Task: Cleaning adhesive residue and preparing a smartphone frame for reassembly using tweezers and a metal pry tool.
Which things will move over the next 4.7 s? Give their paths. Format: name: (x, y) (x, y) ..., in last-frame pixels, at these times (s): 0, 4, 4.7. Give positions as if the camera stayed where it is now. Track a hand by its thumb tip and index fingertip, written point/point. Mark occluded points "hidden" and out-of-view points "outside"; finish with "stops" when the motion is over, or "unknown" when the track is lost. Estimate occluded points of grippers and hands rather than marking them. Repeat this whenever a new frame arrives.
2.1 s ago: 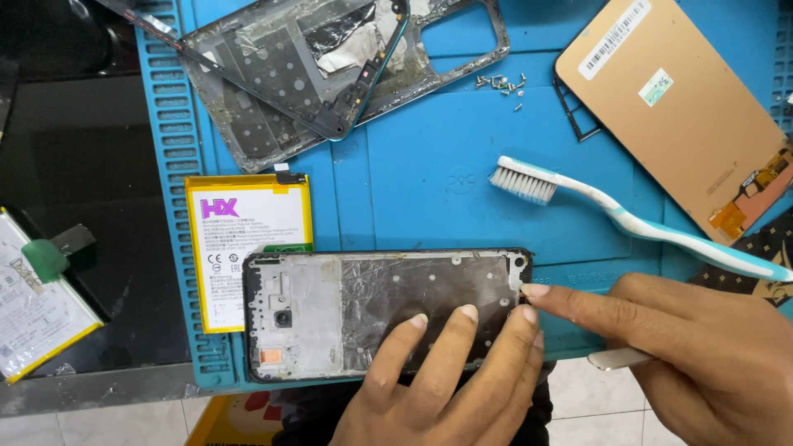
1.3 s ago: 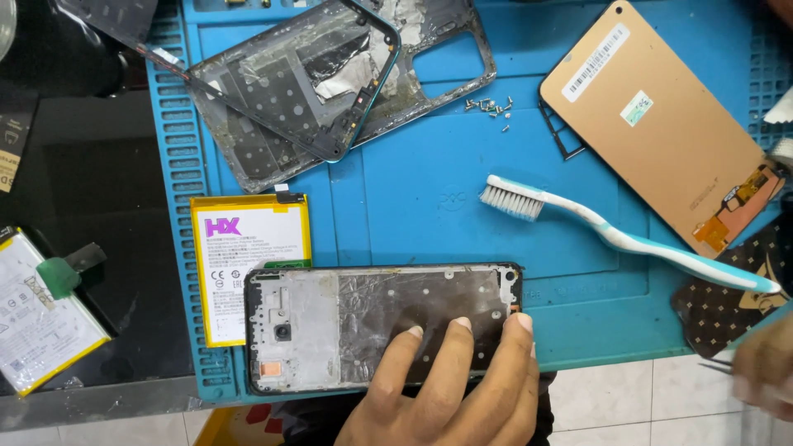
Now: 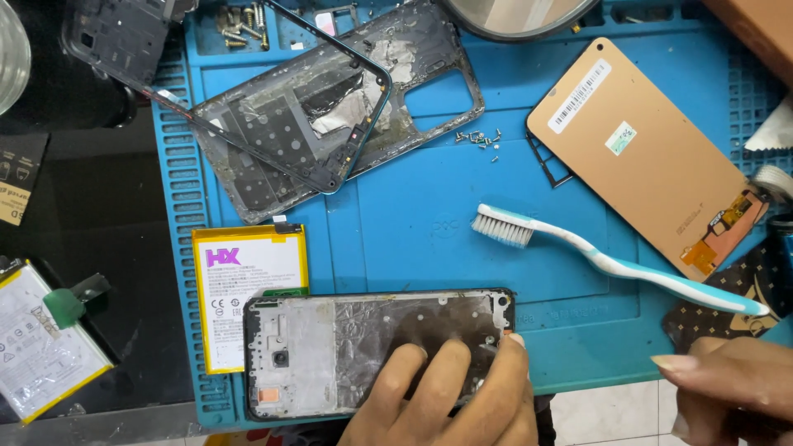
left hand: (528, 387)/(517, 394) outside/(527, 373) outside/(509, 306)
right hand: outside/(653, 354) outside (636, 355)/(637, 337)

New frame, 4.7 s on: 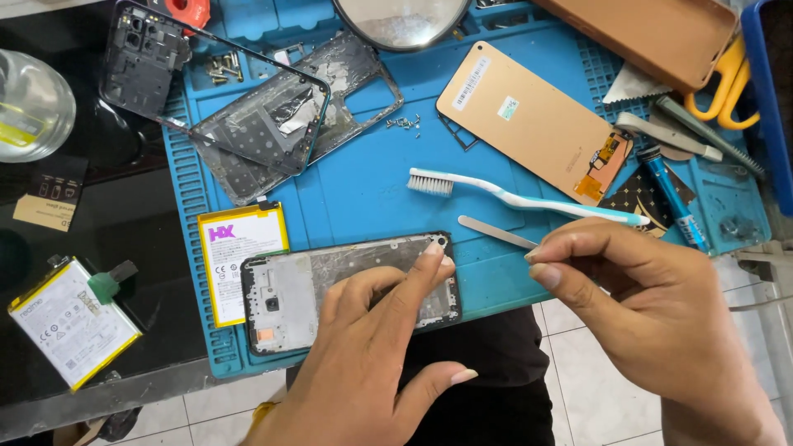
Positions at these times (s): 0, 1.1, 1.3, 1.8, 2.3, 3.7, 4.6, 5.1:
left hand: (465, 367)/(438, 247) (447, 324)/(457, 301) (446, 324)/(456, 297) (446, 320)/(455, 297) (449, 314)/(453, 296) (500, 310)/(497, 299) (437, 337)/(447, 350) (420, 316)/(445, 333)
right hand: (542, 273)/(542, 260) (528, 273)/(465, 260) (533, 257)/(461, 257) (518, 267)/(453, 261) (500, 270)/(493, 253) (593, 347)/(581, 250) (515, 378)/(478, 338) (487, 365)/(478, 334)

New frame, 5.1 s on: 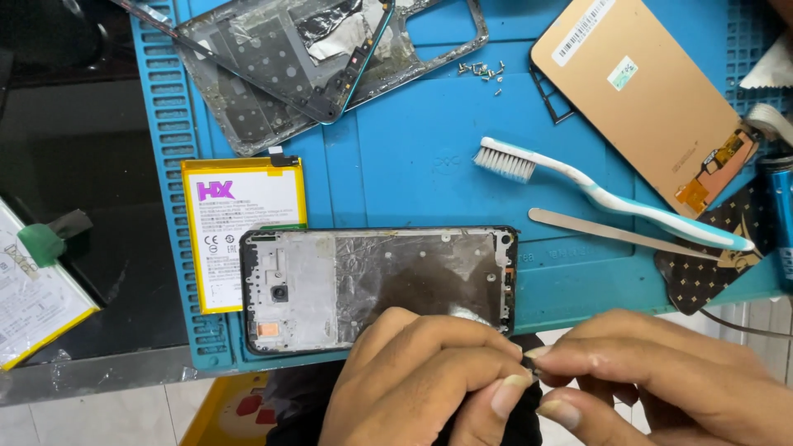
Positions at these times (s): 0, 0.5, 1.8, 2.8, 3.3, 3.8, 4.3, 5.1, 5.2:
left hand: (514, 367)/(528, 379) (511, 376)/(514, 340) (484, 336)/(481, 312) (502, 305)/(508, 312) (504, 304)/(505, 309) (523, 315)/(519, 294) (547, 335)/(513, 286) (528, 329)/(512, 280) (526, 324)/(514, 281)
right hand: (545, 399)/(535, 359) (539, 353)/(546, 356) (543, 277)/(553, 323) (548, 270)/(545, 295) (546, 270)/(543, 296) (548, 270)/(544, 299) (545, 267)/(543, 299) (542, 267)/(538, 296) (542, 267)/(535, 294)

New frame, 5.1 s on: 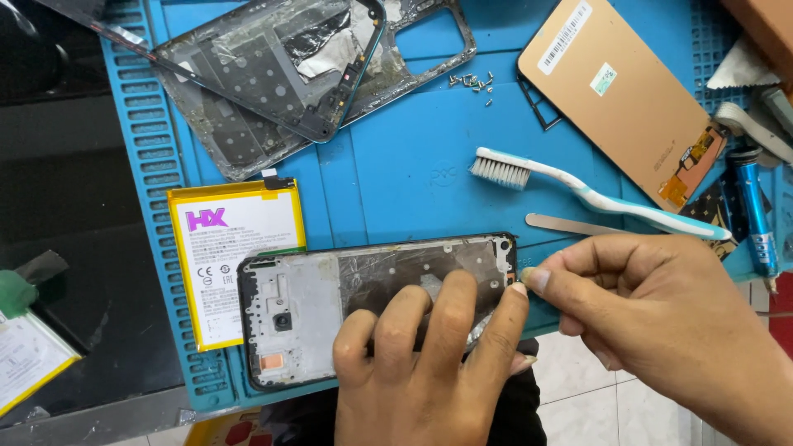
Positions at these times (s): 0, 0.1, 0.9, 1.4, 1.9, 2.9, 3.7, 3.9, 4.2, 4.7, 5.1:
left hand: (535, 339)/(513, 290) (532, 333)/(514, 290) (517, 342)/(516, 288) (520, 322)/(522, 299) (517, 322)/(520, 298) (514, 321)/(522, 298) (521, 342)/(522, 306) (537, 362)/(502, 314) (548, 355)/(505, 279) (543, 351)/(496, 280) (537, 345)/(493, 278)
right hand: (535, 271)/(533, 300) (535, 271)/(530, 298) (523, 272)/(525, 297) (535, 273)/(528, 297) (533, 270)/(536, 298) (557, 273)/(568, 271) (578, 309)/(561, 258) (575, 309)/(563, 263) (572, 316)/(534, 278) (561, 340)/(527, 287) (579, 306)/(538, 271)

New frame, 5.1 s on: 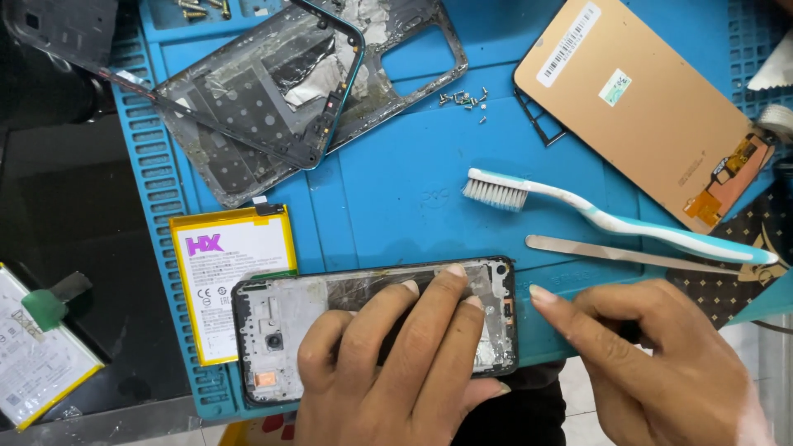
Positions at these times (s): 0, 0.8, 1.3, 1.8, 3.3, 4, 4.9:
smartphone frame with silver metal plate: (375, 331) (375, 331) (375, 331) (375, 331) (498, 325) (503, 343) (502, 338)
left hand: (502, 387)/(477, 304) (502, 374)/(487, 315) (503, 376)/(485, 315) (511, 372)/(489, 283) (610, 279)/(609, 250) (628, 321)/(616, 266) (656, 311)/(612, 274)
right hand: (583, 331)/(537, 292) (538, 370)/(537, 300) (560, 359)/(527, 301) (551, 319)/(540, 270) (626, 248)/(600, 231) (649, 250)/(644, 231) (670, 237)/(667, 221)

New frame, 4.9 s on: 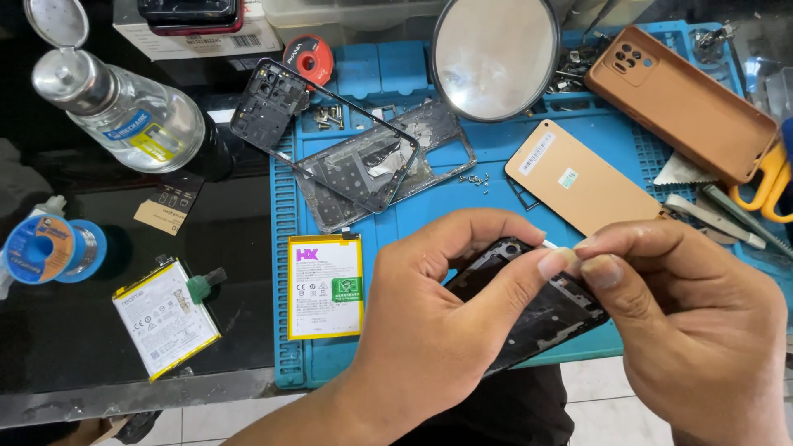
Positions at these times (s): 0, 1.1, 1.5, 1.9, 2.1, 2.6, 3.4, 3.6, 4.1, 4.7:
smartphone frame with silver metal plate: (503, 318) (529, 384) (534, 387) (519, 354) (515, 355) (492, 368) (517, 383) (522, 389) (528, 411) (541, 442)
left hand: (558, 257)/(544, 249) (543, 243)/(528, 250) (553, 239)/(539, 235) (542, 231)/(544, 220) (541, 237)/(540, 222) (522, 248)/(529, 231) (552, 276)/(553, 252) (555, 283)/(557, 253) (559, 292)/(557, 263) (566, 312)/(570, 284)
right hand: (593, 257)/(593, 251) (586, 275)/(603, 228) (600, 273)/(622, 230) (585, 243)/(610, 199) (580, 249)/(602, 200) (565, 272)/(588, 222) (586, 280)/(584, 203) (587, 287)/(588, 198) (590, 291)/(583, 197) (598, 307)/(572, 195)

